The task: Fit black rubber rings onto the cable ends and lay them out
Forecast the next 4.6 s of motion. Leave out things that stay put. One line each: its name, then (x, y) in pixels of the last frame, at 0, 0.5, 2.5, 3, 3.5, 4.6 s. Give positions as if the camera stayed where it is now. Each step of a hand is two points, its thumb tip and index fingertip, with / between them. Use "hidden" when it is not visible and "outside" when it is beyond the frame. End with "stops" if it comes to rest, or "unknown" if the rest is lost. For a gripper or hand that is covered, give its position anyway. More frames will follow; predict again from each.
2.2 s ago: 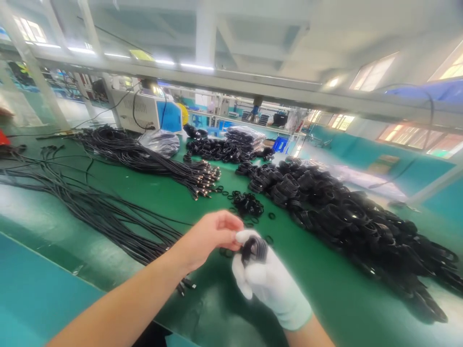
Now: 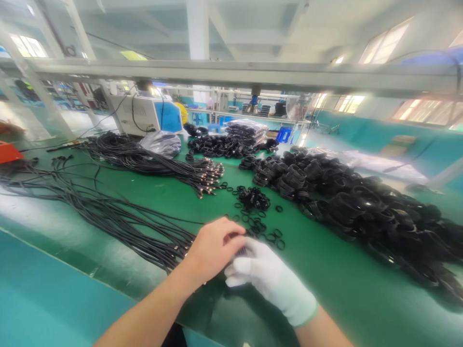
black cable: (237, 253) (251, 248) hidden hidden hidden hidden
black cable: hidden hidden hidden hidden (170, 185) (251, 254)
left hand: (242, 240)/(246, 233) (224, 215)/(229, 215) (163, 216)/(168, 214) (140, 212)/(140, 205) (128, 168)/(144, 163) (244, 232)/(245, 241)
right hand: (233, 264)/(228, 244) (259, 242)/(235, 239) unknown

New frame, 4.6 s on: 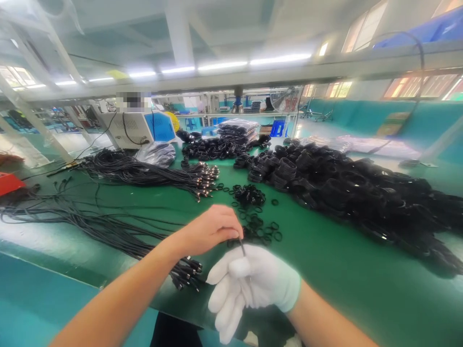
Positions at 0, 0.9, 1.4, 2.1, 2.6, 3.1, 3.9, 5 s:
black cable: (242, 248) (239, 266) (254, 253) (243, 267) (238, 268) (248, 254) (235, 261) (231, 289)
left hand: (236, 229)/(238, 237) (225, 239)/(226, 245) (217, 235)/(219, 244) (226, 238)/(227, 245) (230, 275)/(224, 279) (213, 249)/(217, 254) (208, 254)/(214, 264) (222, 264)/(221, 263)
right hand: (242, 263)/(217, 276) (242, 253)/(216, 253) (257, 227)/(242, 226) (243, 263)/(213, 253) (231, 251)/(219, 247) unknown

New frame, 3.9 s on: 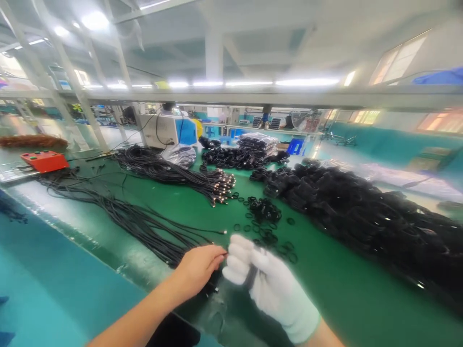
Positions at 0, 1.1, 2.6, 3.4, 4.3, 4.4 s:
black cable: (252, 270) (249, 296) (253, 303) (255, 276) (255, 266) (256, 266)
left hand: (224, 258)/(228, 269) (241, 270)/(238, 269) (246, 289)/(265, 288) (242, 263)/(260, 268) (248, 259)/(249, 256) (248, 259)/(249, 256)
right hand: (254, 254)/(244, 245) (245, 279)/(229, 286) (242, 336)/outside (239, 311)/(232, 260) (243, 279)/(240, 278) (244, 277)/(241, 278)

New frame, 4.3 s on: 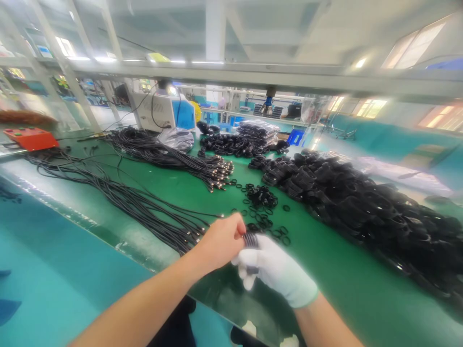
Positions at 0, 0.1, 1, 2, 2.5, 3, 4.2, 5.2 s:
black cable: (250, 247) (251, 246) (270, 231) (256, 240) (259, 238) (273, 235) (253, 230) (252, 229)
black rubber ring: hidden hidden (254, 235) (253, 245) (248, 239) hidden hidden hidden
left hand: (243, 240)/(244, 238) (243, 240)/(245, 238) (256, 231)/(251, 242) (247, 258)/(260, 227) (242, 237)/(245, 249) (255, 221)/(262, 210) (251, 233)/(249, 240) (247, 230)/(255, 219)
right hand: (238, 258)/(235, 257) (240, 256)/(236, 257) (260, 226)/(259, 223) (248, 258)/(241, 230) (248, 249)/(248, 229) (268, 252)/(255, 219) (253, 241)/(246, 229) (250, 240)/(244, 228)

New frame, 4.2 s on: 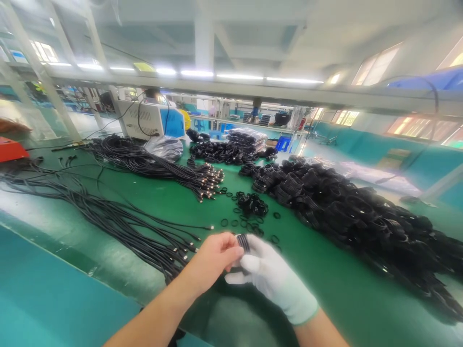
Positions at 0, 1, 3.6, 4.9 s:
black cable: hidden hidden (225, 232) (257, 264)
left hand: (240, 248)/(239, 256) (237, 245)/(245, 232) (192, 211)/(198, 214) (230, 293)/(227, 303)
right hand: (242, 257)/(235, 244) (240, 256)/(233, 243) (247, 219)/(224, 230) (278, 213)/(265, 209)

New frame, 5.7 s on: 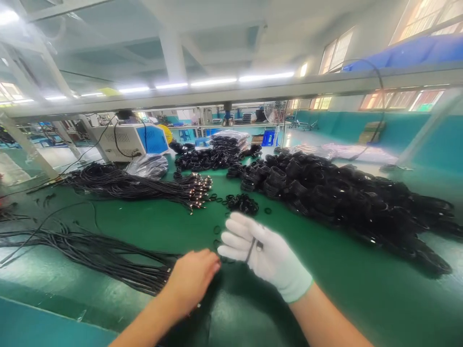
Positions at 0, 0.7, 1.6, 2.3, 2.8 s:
black cable: (250, 252) (242, 267) (241, 264) (229, 282) (228, 282)
right hand: (252, 221)/(239, 223) (246, 251)/(230, 249) (235, 249)/(219, 240) (218, 279)/(208, 271) (223, 266)/(214, 260)

